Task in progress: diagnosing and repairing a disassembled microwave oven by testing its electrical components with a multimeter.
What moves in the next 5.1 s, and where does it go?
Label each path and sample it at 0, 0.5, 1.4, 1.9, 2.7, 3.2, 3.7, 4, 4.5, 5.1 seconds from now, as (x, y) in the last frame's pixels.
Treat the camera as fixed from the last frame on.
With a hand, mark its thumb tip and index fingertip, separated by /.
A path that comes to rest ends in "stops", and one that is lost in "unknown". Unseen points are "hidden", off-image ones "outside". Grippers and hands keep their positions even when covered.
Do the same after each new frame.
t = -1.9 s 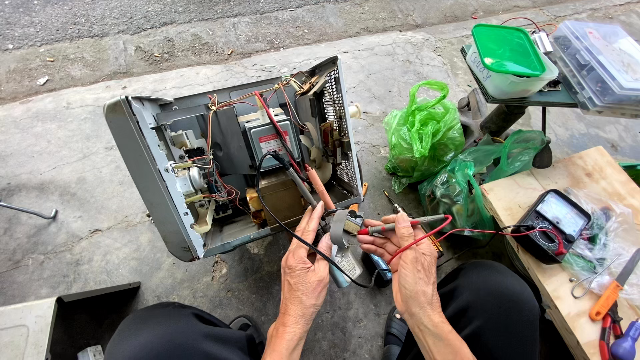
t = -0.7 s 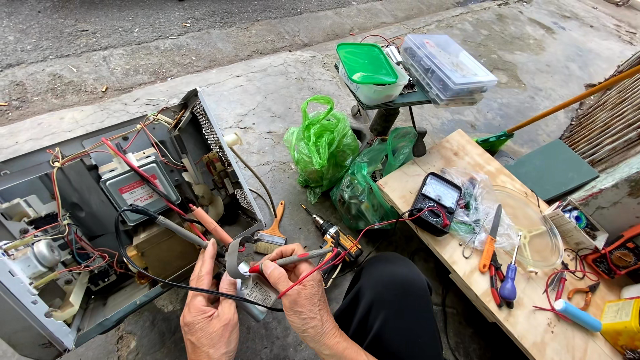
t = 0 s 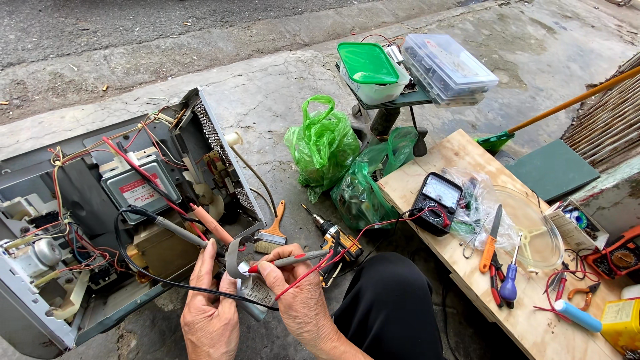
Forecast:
silver capacitor with metal bracket: (255, 290) (254, 291) (253, 291) (248, 296) (246, 297) stops

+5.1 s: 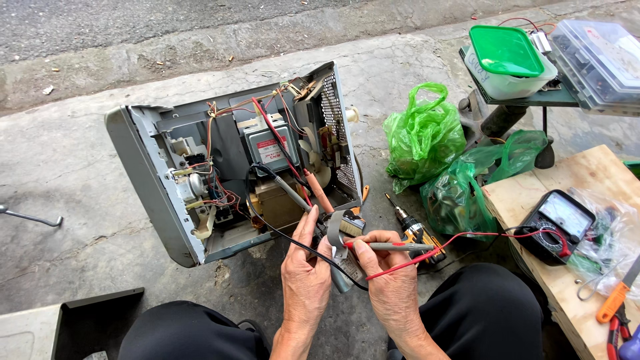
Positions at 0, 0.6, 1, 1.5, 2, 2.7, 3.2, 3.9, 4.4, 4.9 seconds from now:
silver capacitor with metal bracket: (343, 267) (337, 266) (334, 266) (330, 265) (329, 265) (319, 251) (316, 248) stops
grey multimeter probe with red tip and lead: (388, 246) (386, 246) (388, 247) (406, 232) (320, 205) (366, 197) (382, 225) (381, 220) (386, 218) (366, 240)
grey multimeter probe with black tip and lead: (292, 194) (290, 194) (289, 195) (294, 197) (297, 187) (350, 180) (377, 208) (375, 214) (377, 218) (367, 229)
left hand: (328, 242)/(317, 208) (326, 242)/(314, 210) (324, 243)/(313, 209) (324, 245)/(313, 212) (321, 251)/(314, 209) (326, 249)/(304, 226) (322, 249)/(304, 224) (323, 249)/(305, 223) (322, 248)/(310, 226) (310, 249)/(308, 235)
right hand: (359, 244)/(361, 241) (358, 243)/(361, 243) (358, 246)/(363, 244) (386, 221)/(377, 209) (308, 209)/(304, 200) (338, 185)/(338, 182) (356, 206)/(354, 222) (353, 214)/(353, 231) (361, 219)/(360, 229) (355, 238)/(356, 251)

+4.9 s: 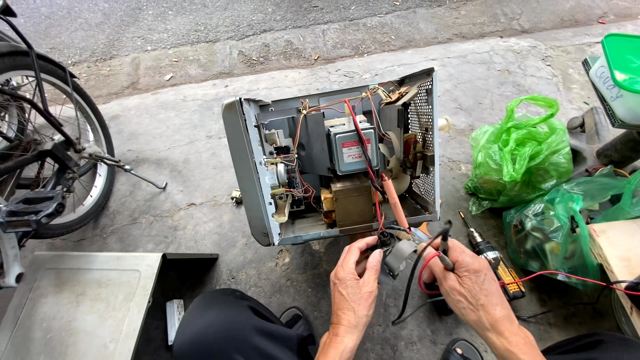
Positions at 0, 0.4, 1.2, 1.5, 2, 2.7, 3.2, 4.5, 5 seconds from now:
silver capacitor with metal bracket: (386, 252) (389, 251) (389, 251) (389, 251) (389, 251) (389, 251) (389, 251) (389, 251) (420, 261)
grey multimeter probe with red tip and lead: (440, 257) (403, 244) (410, 221) (410, 217) (412, 219) (363, 240) (361, 237) (536, 286) outside
grey multimeter probe with black tip and lead: (443, 246) (403, 231) (402, 209) (401, 207) (403, 210) (357, 242) (355, 240) (531, 282) outside
left hand: (379, 253)/(378, 240) (306, 218)/(301, 199) (318, 205)/(321, 213) (314, 208)/(318, 219) (315, 204)/(311, 205) (313, 211)/(319, 213) (314, 217)/(317, 217) (359, 252)/(354, 238) (391, 239)/(383, 242)
right hand: (427, 253)/(426, 266) (390, 241)/(390, 239) (401, 224)/(406, 243) (403, 224)/(409, 243) (405, 227)/(421, 247) (346, 250)/(333, 243) (345, 251)/(331, 243) (526, 299)/(499, 289) outside

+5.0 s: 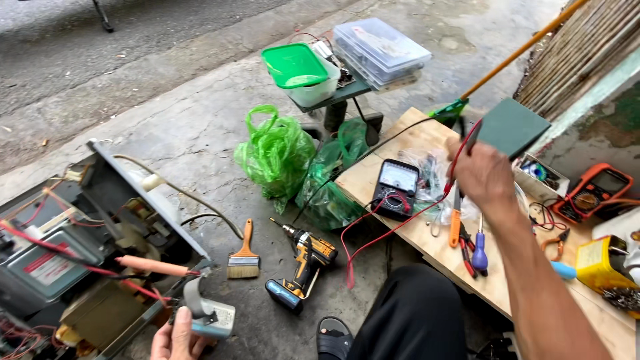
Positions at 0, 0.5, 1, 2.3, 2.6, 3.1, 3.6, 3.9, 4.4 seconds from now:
silver capacitor with metal bracket: (208, 318) (207, 324) (206, 330) outside outside outside outside (150, 354) (164, 352)
grey multimeter probe with red tip and lead: (461, 160) (459, 174) (430, 182) stops
grey multimeter probe with black tip and lead: (460, 146) (459, 167) (433, 176) stops
right hand: (446, 140)/(449, 167) (458, 172)/(463, 171) (435, 212)/(433, 210) (181, 324)/(155, 313) (163, 314)/(146, 310) (167, 314)/(153, 307) (189, 315)/(171, 313) (193, 315)/(173, 314) (200, 284)/(187, 285)

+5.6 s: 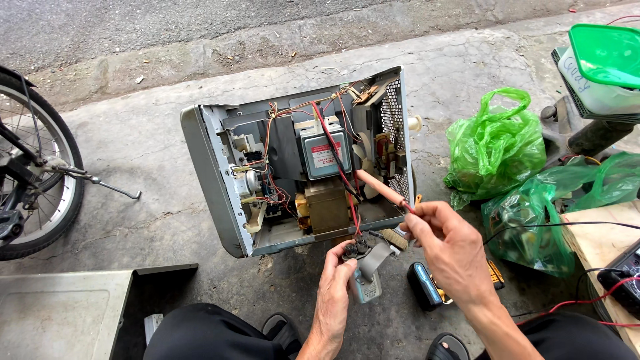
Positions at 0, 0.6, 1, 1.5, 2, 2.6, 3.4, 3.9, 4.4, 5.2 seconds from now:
silver capacitor with metal bracket: (364, 274) (371, 272) (372, 274) (369, 271) (362, 260) (372, 260) stops
grey multimeter probe with red tip and lead: hidden hidden hidden hidden hidden outside outside outside outside (467, 213)
grey multimeter probe with black tip and lead: hidden hidden hidden hidden hidden outside outside outside outside (449, 206)
orange-sleeved fuse with red wire: (380, 187) (361, 186) (357, 189) (361, 185) (371, 180) (374, 185) hidden hidden (341, 181) (360, 188)
left hand: (349, 263)/(357, 244) (366, 263)/(362, 241) (365, 264)/(362, 243) (364, 264)/(360, 244) (351, 262)/(345, 242) (387, 229)/(385, 220) unknown
right hand: (407, 220)/(406, 219) (369, 221)/(369, 219) (362, 224)/(365, 228) (372, 217)/(376, 218) (391, 204)/(392, 212) (409, 215)/(404, 215) outside outside outside (465, 197)/(471, 193)

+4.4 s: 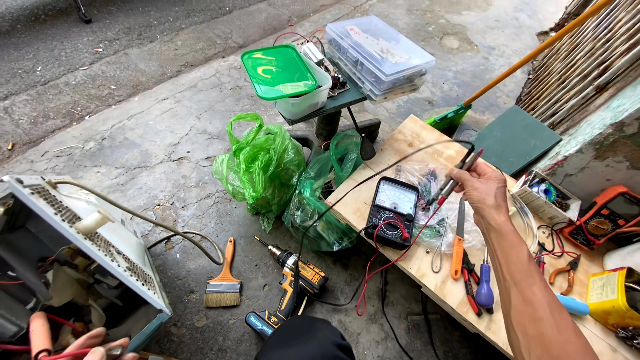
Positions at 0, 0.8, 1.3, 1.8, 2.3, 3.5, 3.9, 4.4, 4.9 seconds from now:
grey multimeter probe with red tip and lead: (459, 177) outside outside outside outside outside (89, 358) (95, 359) outside
grey multimeter probe with black tip and lead: (450, 178) (116, 333) (130, 340) (127, 354) (126, 358) (55, 335) (42, 344) outside outside
orange-sleeved fuse with red wire: (40, 335) outside outside outside outside outside outside outside outside
left hand: (97, 345)/(32, 319) outside outside outside outside outside outside outside outside
right hand: (451, 172)/(452, 169) (105, 326)/(119, 311) (123, 333)/(149, 314) (111, 356)/(139, 332) outside/(130, 343) outside (82, 359)/(78, 355) outside outside

